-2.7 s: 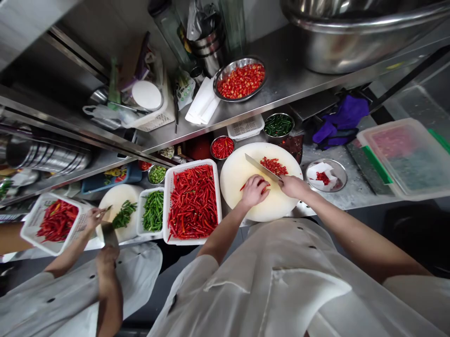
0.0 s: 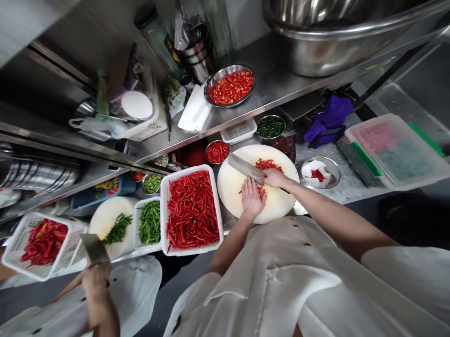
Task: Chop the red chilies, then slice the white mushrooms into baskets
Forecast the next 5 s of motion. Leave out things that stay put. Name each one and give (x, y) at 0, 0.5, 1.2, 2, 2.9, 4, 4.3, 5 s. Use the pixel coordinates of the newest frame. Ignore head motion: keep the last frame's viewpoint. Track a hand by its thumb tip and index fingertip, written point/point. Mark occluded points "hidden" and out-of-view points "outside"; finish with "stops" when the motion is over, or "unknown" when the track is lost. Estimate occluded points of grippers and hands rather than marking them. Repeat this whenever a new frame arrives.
steel cleaver: (245, 168) (252, 169) (241, 172) (243, 170) (252, 166) (241, 171) (241, 173) (241, 177)
left hand: (265, 191)/(253, 177) (259, 191)/(258, 187) (258, 191)/(258, 190) (253, 186)/(252, 185) (259, 192)/(255, 187) (258, 192)/(258, 191) (258, 194)/(257, 194) (256, 201)/(255, 200)
right hand: (260, 178)/(261, 179) (269, 182)/(269, 184) (258, 183)/(261, 185) (258, 183)/(260, 184) (264, 180)/(264, 181) (258, 180)/(261, 182) (258, 184)/(261, 185) (258, 190)/(260, 192)

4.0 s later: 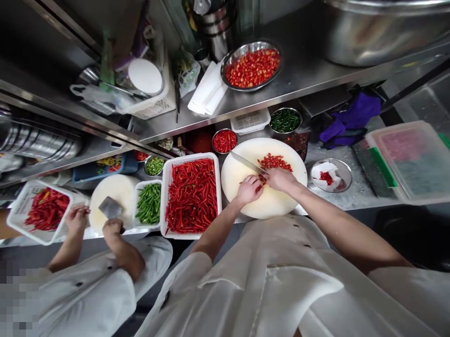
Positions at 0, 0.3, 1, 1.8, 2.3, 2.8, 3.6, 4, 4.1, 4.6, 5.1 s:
steel cleaver: (247, 164) (248, 166) (246, 170) (244, 174) (242, 174) (255, 175) (248, 166) (246, 166) (246, 170) (245, 169) (244, 172)
small bunch of red chilies: (259, 183) (259, 185) (256, 190) (255, 191) (254, 190) (254, 187) (264, 183) (260, 186) (260, 189) hidden hidden
left hand: (262, 187)/(262, 186) (261, 189)/(260, 189) (258, 196)/(258, 194) (256, 199)/(255, 197) (255, 195)/(254, 195) (258, 192)/(259, 192) (262, 190)/(263, 190) (260, 192)/(261, 193) (260, 193)/(261, 193) (258, 196)/(259, 196) (253, 195)/(254, 195)
right hand: (264, 175)/(266, 178) (264, 179)/(266, 181) (262, 185)/(264, 187) (260, 192)/(263, 192) (257, 189)/(259, 189) (272, 189)/(273, 191) (264, 182)/(267, 185) (262, 184)/(266, 186) (262, 185)/(265, 187) (260, 187)/(263, 189) (258, 190)/(260, 192)

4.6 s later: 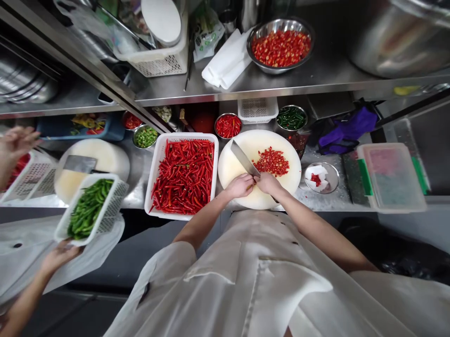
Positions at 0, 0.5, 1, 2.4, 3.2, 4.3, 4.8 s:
steel cleaver: (244, 158) (242, 161) (241, 165) (295, 172) (272, 157) (334, 158) (340, 159)
pile of chopped red chilies: (272, 162) (272, 162) (272, 162) (279, 174) (273, 158) (312, 175) (312, 175)
left hand: (252, 187)/(253, 187) (247, 185)/(248, 185) (246, 188)/(246, 188) (284, 186)/(281, 165) (282, 156)/(275, 149) (303, 184)/(300, 179) (265, 173)/(267, 174)
right hand: (255, 178)/(257, 181) (253, 181)/(254, 183) (251, 184)/(251, 187) (293, 191)/(304, 198) (272, 181)/(272, 186) (344, 182)/(337, 185) (345, 182)/(335, 188)

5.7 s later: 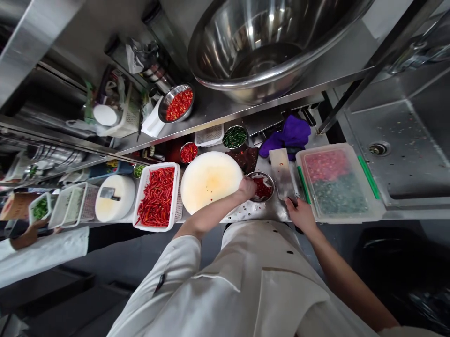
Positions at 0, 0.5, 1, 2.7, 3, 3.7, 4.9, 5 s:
steel cleaver: (282, 173) (233, 182) (209, 186) (269, 172) (270, 170) (227, 182) (223, 179) (221, 178)
left hand: (252, 190)/(254, 187) (220, 201)/(224, 198) (219, 199)/(221, 198) (263, 182)/(265, 181) (227, 196)/(230, 194) (178, 210)/(173, 202) (178, 204)/(171, 194) (180, 205)/(174, 193)
right hand: (285, 199)/(284, 203) (247, 202)/(250, 206) (223, 199)/(227, 200) (277, 200)/(280, 206) (275, 197)/(279, 202) (233, 196)/(240, 197) (227, 193)/(234, 194) (226, 193)/(233, 194)

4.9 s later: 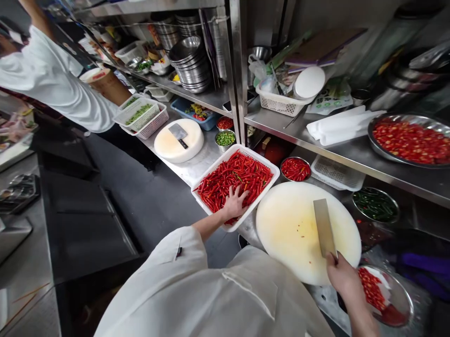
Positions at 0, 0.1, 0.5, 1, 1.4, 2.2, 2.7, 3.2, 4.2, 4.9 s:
left hand: (250, 205)/(248, 188) (250, 207)/(250, 190) (238, 193)/(244, 186) (225, 183)/(227, 176) (224, 181)/(224, 175) (234, 183)/(232, 173) (236, 182)/(232, 170) (235, 193)/(240, 190) (241, 196)/(238, 195) unknown

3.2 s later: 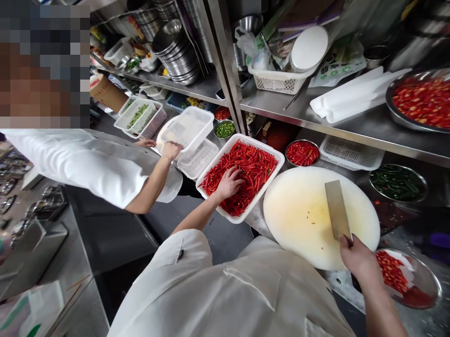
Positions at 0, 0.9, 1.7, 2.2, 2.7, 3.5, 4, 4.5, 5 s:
steel cleaver: (337, 210) (344, 210) hidden hidden (339, 202) (330, 202) (330, 202) (332, 202) (339, 230)
handful of whole red chilies: hidden hidden hidden hidden hidden hidden hidden (228, 167) (315, 210)

